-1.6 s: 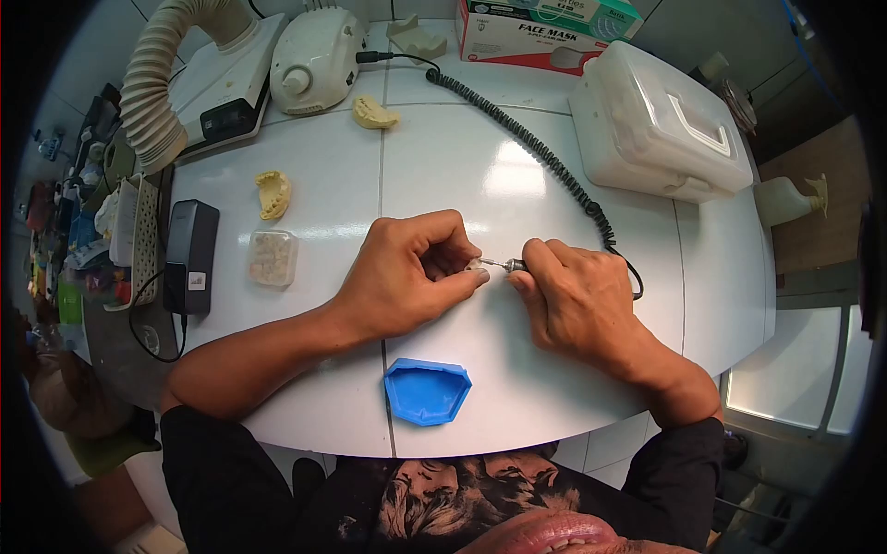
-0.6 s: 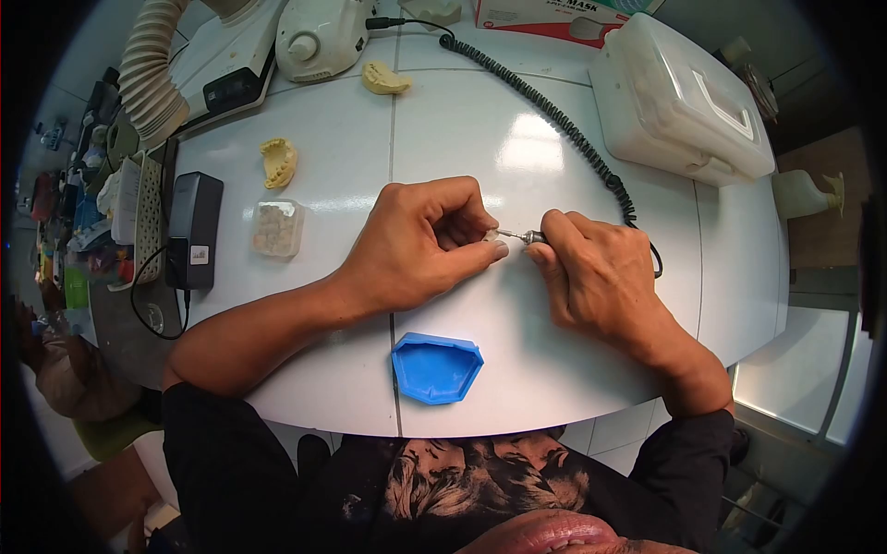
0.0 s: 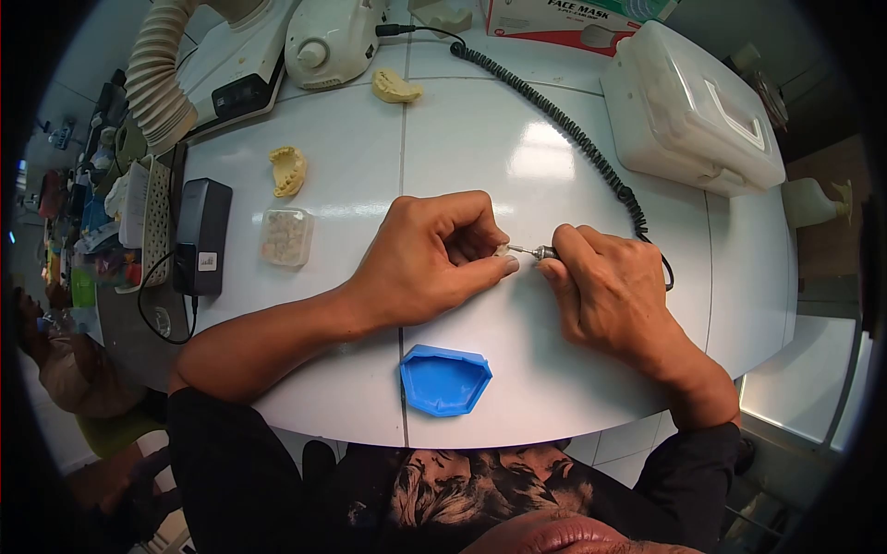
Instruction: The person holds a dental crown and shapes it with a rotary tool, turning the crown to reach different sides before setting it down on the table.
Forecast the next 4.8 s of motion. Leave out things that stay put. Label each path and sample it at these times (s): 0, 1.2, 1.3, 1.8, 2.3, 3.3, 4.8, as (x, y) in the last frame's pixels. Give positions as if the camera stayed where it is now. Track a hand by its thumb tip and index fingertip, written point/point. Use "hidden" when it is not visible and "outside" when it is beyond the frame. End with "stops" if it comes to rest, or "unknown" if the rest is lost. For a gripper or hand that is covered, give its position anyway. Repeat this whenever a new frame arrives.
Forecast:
small ivory dental crown: (502, 251) (505, 246) (505, 244) (506, 248) (504, 245) (505, 241) (511, 175)
rotary tool handpiece with coiled cord: (547, 253) (552, 251) (556, 250) (556, 256) (558, 253) (556, 253) (604, 207)
left hand: (510, 269)/(487, 255) (507, 265)/(496, 251) (508, 261)/(503, 242) (504, 265)/(507, 236) (507, 267)/(509, 236) (504, 265)/(505, 236) (501, 189)/(520, 168)
right hand: (542, 265)/(572, 267) (548, 262)/(576, 265) (554, 261)/(581, 265) (552, 266)/(577, 268) (554, 262)/(579, 266) (557, 266)/(579, 265) (608, 212)/(614, 230)

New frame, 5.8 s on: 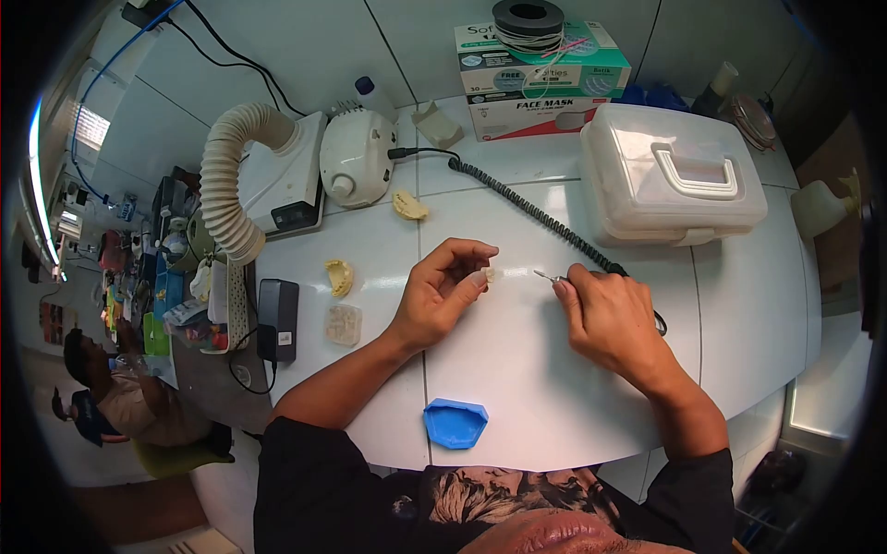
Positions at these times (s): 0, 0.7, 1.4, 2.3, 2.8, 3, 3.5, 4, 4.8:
small ivory dental crown: (491, 276) (510, 303) (509, 310) (510, 311) (509, 312) (509, 310) (510, 310) (510, 306) (503, 295)
rotary tool handpiece with coiled cord: (561, 281) (551, 308) stops
left hand: (483, 278)/(492, 257) (506, 316)/(508, 298) (503, 317)/(506, 304) (507, 320)/(501, 310) (504, 323)/(501, 311) (506, 320)/(503, 310) (505, 319)/(504, 309) (506, 317)/(504, 295) (495, 303)/(506, 291)
right hand: (562, 287)/(579, 297) (550, 314)/(572, 318) (545, 320)/(567, 320) (542, 319)/(566, 321) (543, 322)/(566, 322) (541, 320)/(564, 321) (543, 319)/(564, 320) stops

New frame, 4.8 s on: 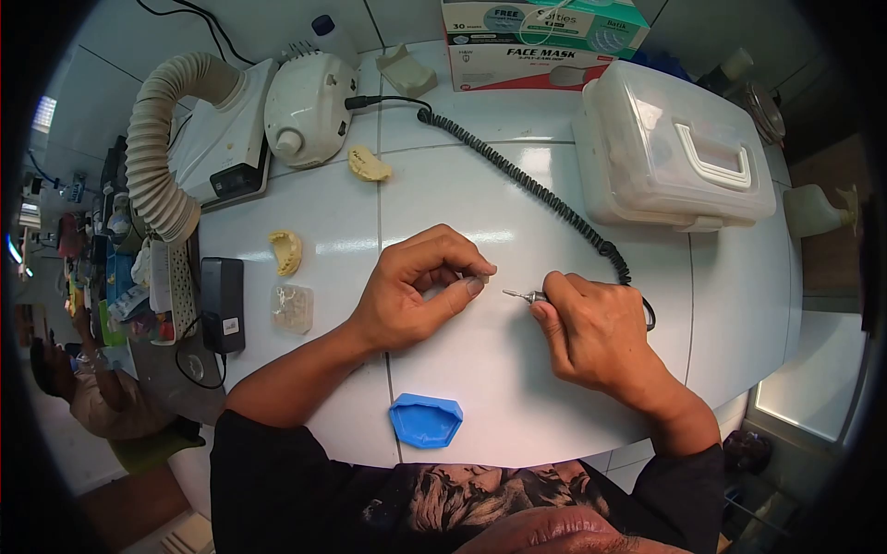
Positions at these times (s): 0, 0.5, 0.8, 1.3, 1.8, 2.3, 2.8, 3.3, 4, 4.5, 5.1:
small ivory dental crown: (482, 278) (479, 270) (472, 267) (471, 250) (478, 267) (490, 285) (491, 289) (490, 291) (492, 292) (485, 278) (489, 278)
left hand: (473, 288)/(487, 274) (479, 287)/(496, 263) (473, 284)/(482, 258) (456, 257)/(475, 238) (470, 278)/(486, 257) (479, 301)/(490, 275) (477, 303)/(489, 279) (481, 302)/(494, 278) (481, 302)/(494, 282) (478, 292)/(487, 267) (477, 295)/(486, 269)

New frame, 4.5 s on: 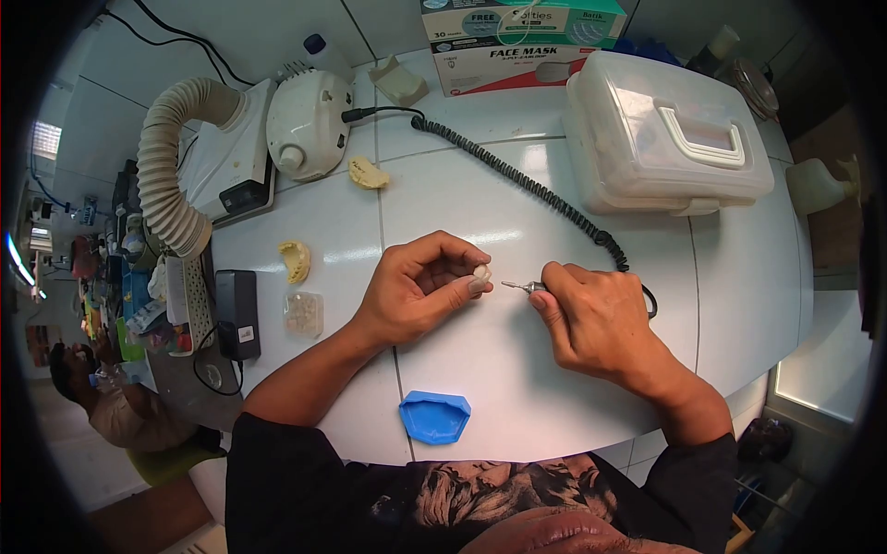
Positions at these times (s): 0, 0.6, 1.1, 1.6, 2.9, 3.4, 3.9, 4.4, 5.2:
small ivory dental crown: (482, 274) (487, 274) (493, 280) (494, 287) stops
left hand: (477, 288)/(484, 264) (476, 291)/(483, 265) (480, 290)/(493, 268) (480, 293)/(493, 275) (480, 305)/(494, 283) (477, 309)/(492, 287) (480, 305)/(494, 283) stops

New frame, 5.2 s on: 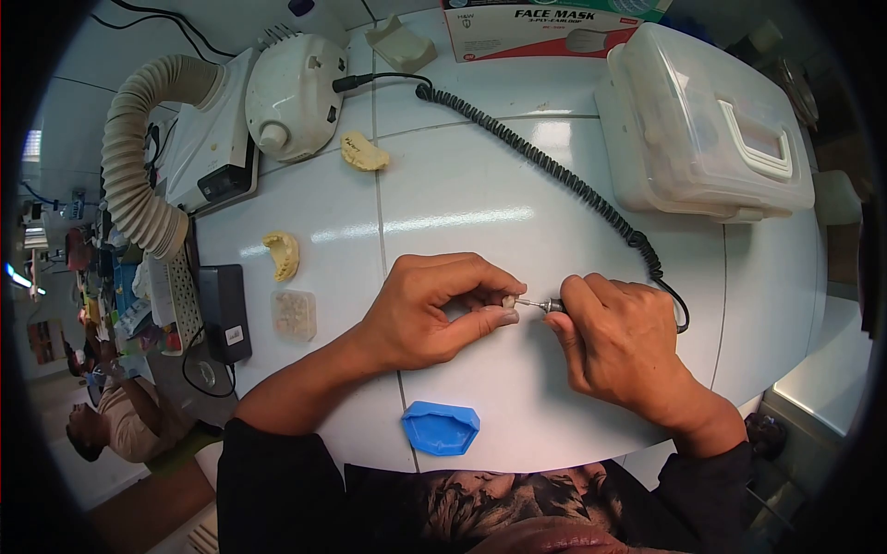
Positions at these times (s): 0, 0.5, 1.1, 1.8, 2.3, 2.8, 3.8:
small ivory dental crown: (509, 301) (512, 305) (509, 301) (504, 291) (503, 300) (489, 292) hidden
left hand: (503, 315)/(517, 291) (505, 313)/(524, 287) (498, 303)/(520, 287) (495, 299)/(510, 278) (491, 319)/(508, 294) (495, 309)/(498, 295) (492, 303)/(482, 290)

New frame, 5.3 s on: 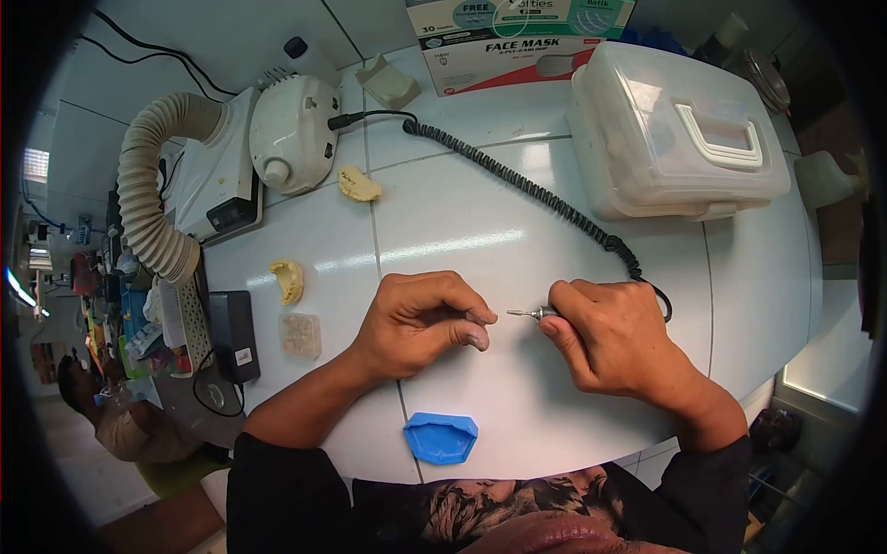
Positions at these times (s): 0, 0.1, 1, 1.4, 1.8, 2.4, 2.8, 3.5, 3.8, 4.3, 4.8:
small ivory dental crown: (473, 317) (480, 325) (487, 293) (492, 304) (494, 306) (495, 310) (495, 313) stops
left hand: (481, 335)/(487, 323) (484, 340)/(491, 320) (475, 307)/(489, 279) (478, 316)/(495, 290) (486, 323)/(496, 291) (489, 323)/(492, 301) (488, 323)/(491, 302) stops

